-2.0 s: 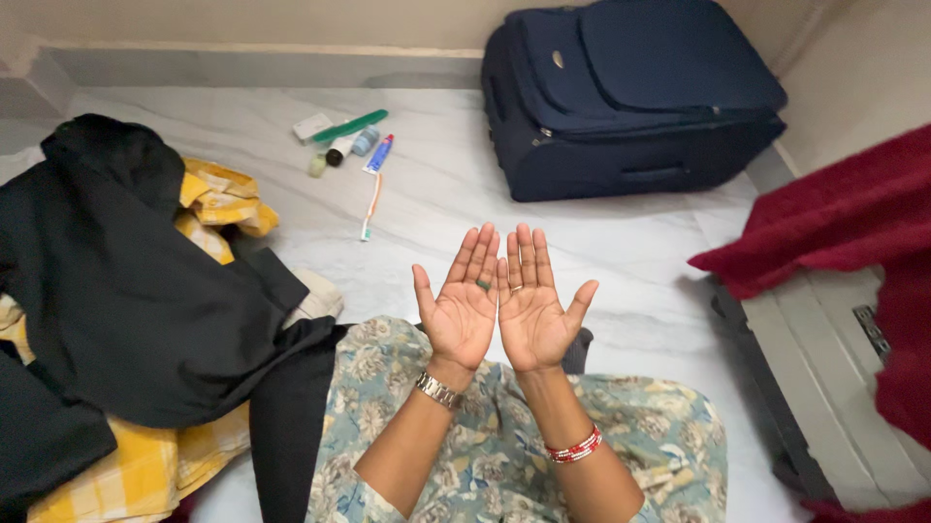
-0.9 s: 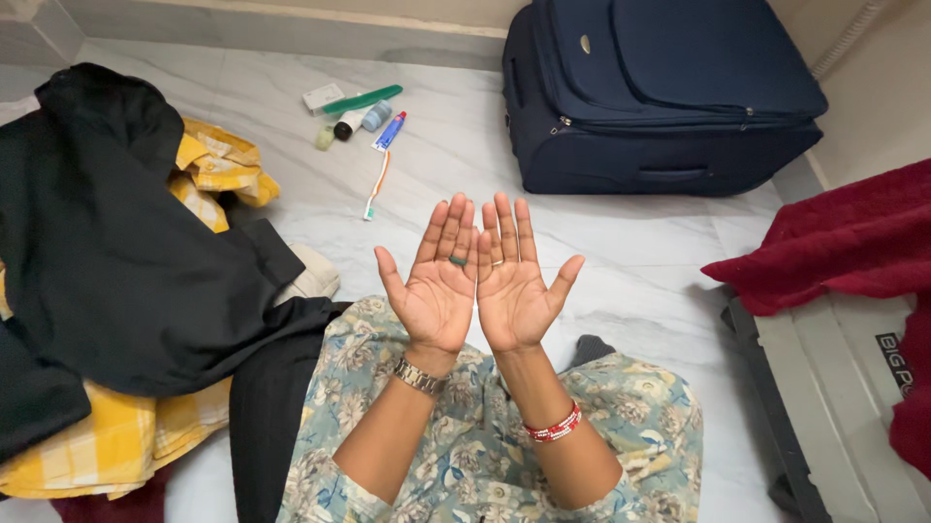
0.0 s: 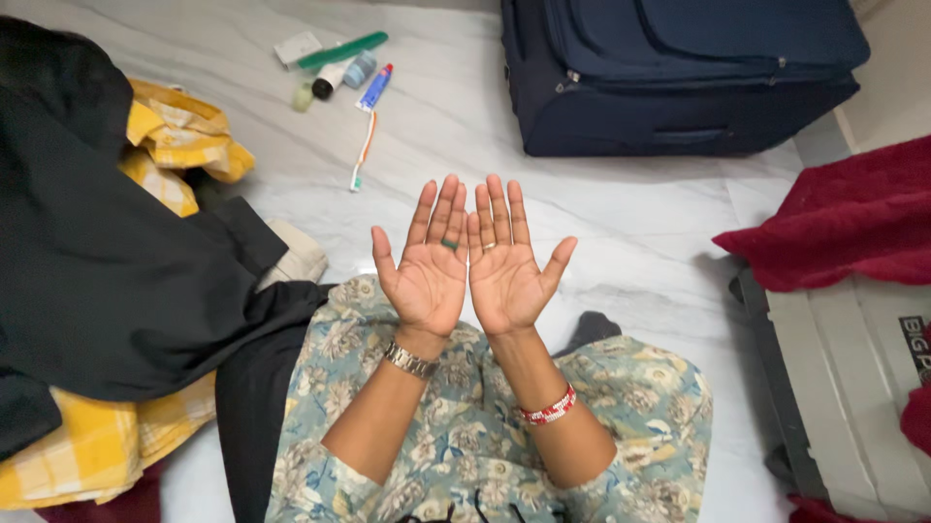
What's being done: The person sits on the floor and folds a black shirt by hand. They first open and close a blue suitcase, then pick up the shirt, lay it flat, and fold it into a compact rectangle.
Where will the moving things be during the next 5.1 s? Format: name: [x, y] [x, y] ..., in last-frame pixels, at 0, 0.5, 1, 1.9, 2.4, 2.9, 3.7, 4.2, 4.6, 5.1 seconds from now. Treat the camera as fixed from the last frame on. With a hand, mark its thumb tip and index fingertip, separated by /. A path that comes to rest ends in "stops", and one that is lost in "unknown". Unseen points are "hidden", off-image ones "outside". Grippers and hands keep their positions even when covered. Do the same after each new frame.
black shirt: [99, 240] [99, 240] [99, 240] [99, 240] [99, 240] [99, 240] [47, 268] [86, 255] [116, 289] [116, 289]
left hand: [373, 225]/[434, 181] [366, 231]/[434, 180] [361, 235]/[425, 180] [403, 243]/[428, 200] [461, 324]/[456, 323] [451, 349]/[434, 345] [237, 359]/[217, 334] [237, 328]/[229, 313] [521, 221]/[506, 199] [568, 130]/[552, 111]
right hand: [578, 235]/[509, 181] [582, 242]/[513, 182] [590, 250]/[522, 183] [567, 254]/[527, 206] [463, 314]/[474, 284] [460, 353]/[469, 353] [288, 300]/[286, 288] [339, 303]/[331, 297] [504, 253]/[504, 244] [608, 141]/[611, 134]

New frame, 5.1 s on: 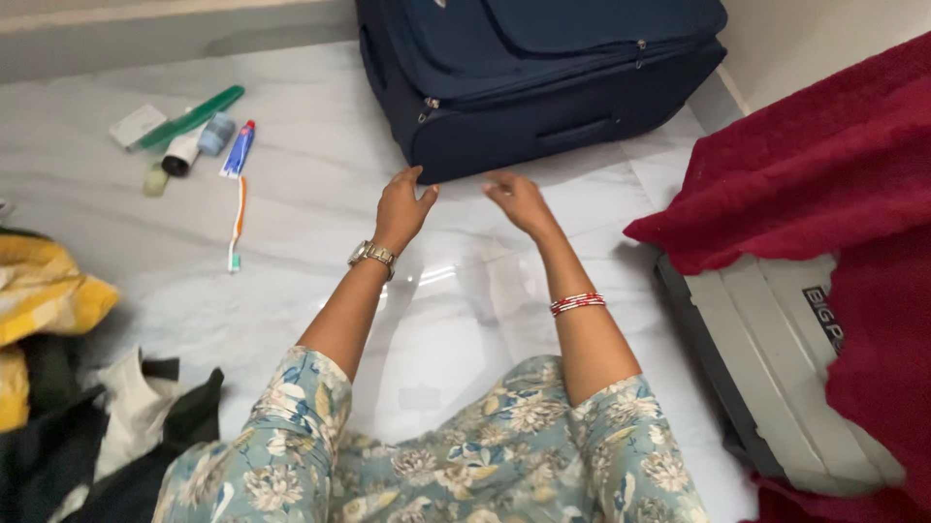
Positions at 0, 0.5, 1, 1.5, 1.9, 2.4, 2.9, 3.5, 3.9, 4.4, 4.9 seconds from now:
navy blue suitcase: [535, 65] [544, 30] [556, 25] [545, 92] [480, 133] [448, 179] [445, 177] [455, 173] [461, 174] [457, 171] [465, 167]
left hand: [436, 188]/[418, 168] [455, 129]/[416, 76] [444, 137]/[424, 89] [380, 220]/[350, 167] [333, 290]/[285, 240] [291, 328]/[224, 303] [229, 316]/[227, 298] [210, 300]/[230, 289] [224, 291]/[247, 283] [224, 288]/[245, 278] [241, 272]/[238, 260]
right hand: [484, 188]/[490, 176] [545, 147]/[559, 119] [528, 174]/[546, 153] [482, 243]/[495, 228] [441, 305]/[451, 279] [407, 360]/[422, 330] [451, 286]/[473, 287] [659, 207]/[683, 205] [654, 207]/[655, 212] [648, 209]/[650, 209] [697, 209]/[669, 209]

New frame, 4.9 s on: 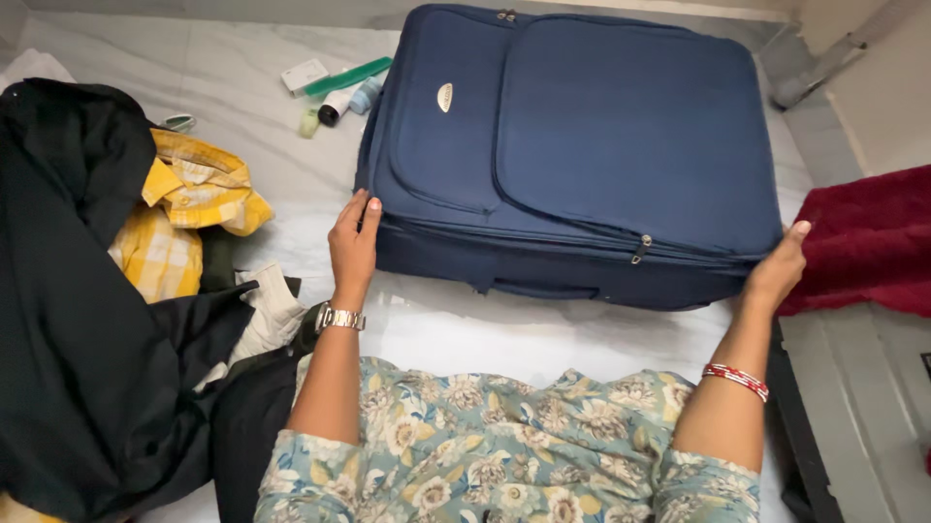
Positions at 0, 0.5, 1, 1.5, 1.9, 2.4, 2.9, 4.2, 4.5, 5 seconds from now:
navy blue suitcase: [570, 154] [557, 156] [556, 166] [553, 163] [559, 166] [566, 165] [558, 172] [546, 178] [557, 181] [555, 190]
left hand: [371, 202]/[364, 194] [373, 230]/[370, 223] [375, 240]/[373, 239] [369, 231]/[364, 234] [421, 256]/[411, 254] [554, 283]/[543, 274] [593, 286]/[582, 279] [534, 266]/[530, 247] [478, 259]/[457, 222] [470, 273]/[454, 248]
right hand: [804, 225]/[768, 226] [635, 213]/[644, 181] [558, 233]/[568, 201] [554, 235]/[559, 209] [556, 229]/[560, 207] [595, 211]/[570, 207] [790, 214]/[803, 203] [691, 269]/[681, 300] [652, 295]/[688, 295] [659, 298]/[670, 306]

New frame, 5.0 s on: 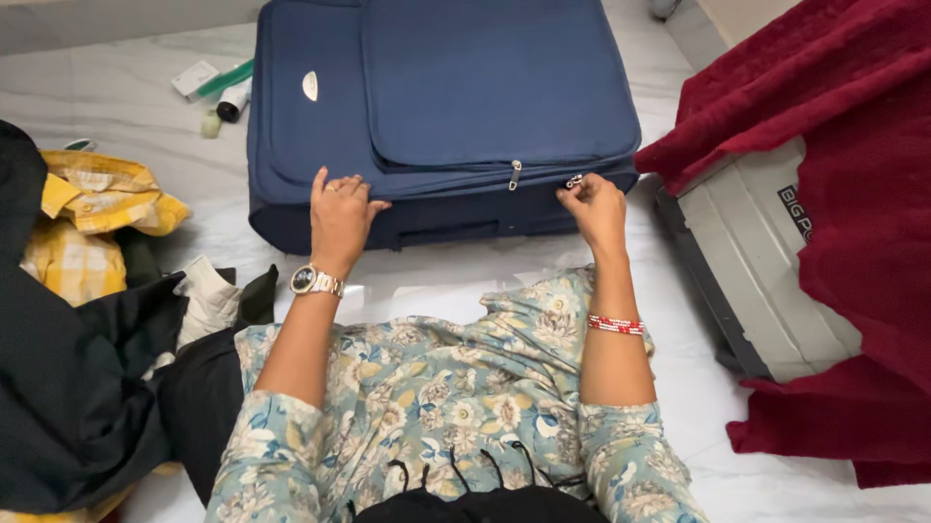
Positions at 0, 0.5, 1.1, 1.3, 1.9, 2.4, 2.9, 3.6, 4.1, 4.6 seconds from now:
navy blue suitcase: [444, 110] [416, 141] [402, 156] [404, 149] [404, 145] [403, 138] [406, 141] [401, 148] [410, 155] [394, 140]
left hand: [387, 203]/[367, 183] [371, 245]/[352, 229] [415, 273]/[405, 227] [535, 253]/[547, 198] [533, 211]/[523, 190] [528, 207]/[519, 187] [522, 203]/[514, 182] [525, 229]/[516, 219] [530, 251]/[525, 228] [454, 258]/[442, 215]
right hand: [559, 191]/[571, 197] [561, 207]/[570, 209] [561, 245]/[575, 253] [562, 238]/[572, 243] [603, 208]/[614, 213] [625, 170]/[627, 171] [599, 66]/[606, 69] outside [532, 12]/[533, 5] [512, 208]/[502, 171]

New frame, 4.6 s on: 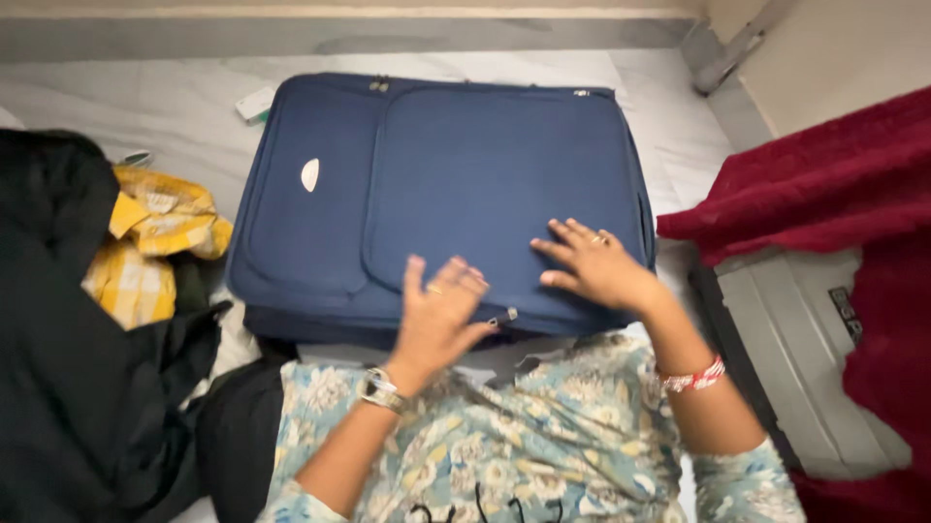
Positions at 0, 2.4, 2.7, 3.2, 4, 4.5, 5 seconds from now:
navy blue suitcase: [444, 208] [447, 196] [454, 198] [465, 209] [465, 209] [474, 206] [475, 201]
left hand: [489, 329]/[483, 286] [277, 281]/[265, 255] [275, 279]/[263, 253] [244, 277]/[249, 260] [292, 199]/[287, 185] [382, 81]/[370, 82] [394, 89]/[386, 81]
right hand: [548, 283]/[541, 244] [588, 44]/[614, 13] [562, 148]/[575, 111] [536, 306]/[541, 280] [485, 284]/[483, 259] [416, 296]/[411, 250] [413, 292]/[410, 248]

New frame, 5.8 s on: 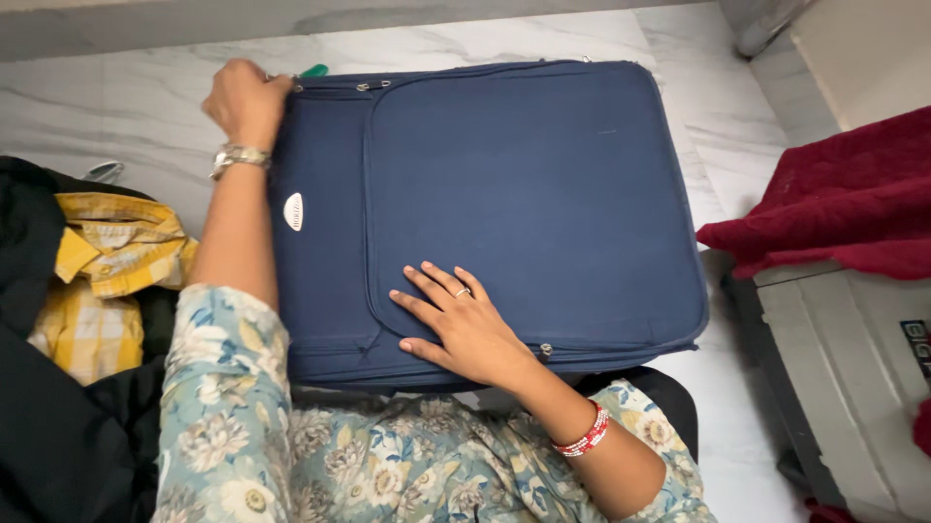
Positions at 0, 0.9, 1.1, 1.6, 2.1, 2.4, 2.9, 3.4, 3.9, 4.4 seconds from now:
navy blue suitcase: [477, 222] [466, 228] [469, 225] [455, 228] [453, 237] [450, 242] [452, 250] [451, 247] [443, 237] [442, 226]
left hand: [291, 79]/[272, 89] [224, 119]/[218, 132] [216, 162]/[210, 177] [220, 279]/[224, 297] [219, 319]/[220, 341] [238, 350]/[248, 371] [236, 342]/[230, 332] [223, 328]/[217, 322] [221, 290]/[216, 284] [224, 281]/[218, 276]
right hand: [404, 345]/[396, 292] [404, 344]/[397, 297] [405, 340]/[399, 294] [407, 333]/[424, 322] [408, 334]/[427, 330] [406, 334]/[426, 330] [407, 337]/[425, 334] [246, 357]/[269, 331] [257, 344]/[267, 326] [260, 345]/[266, 324]

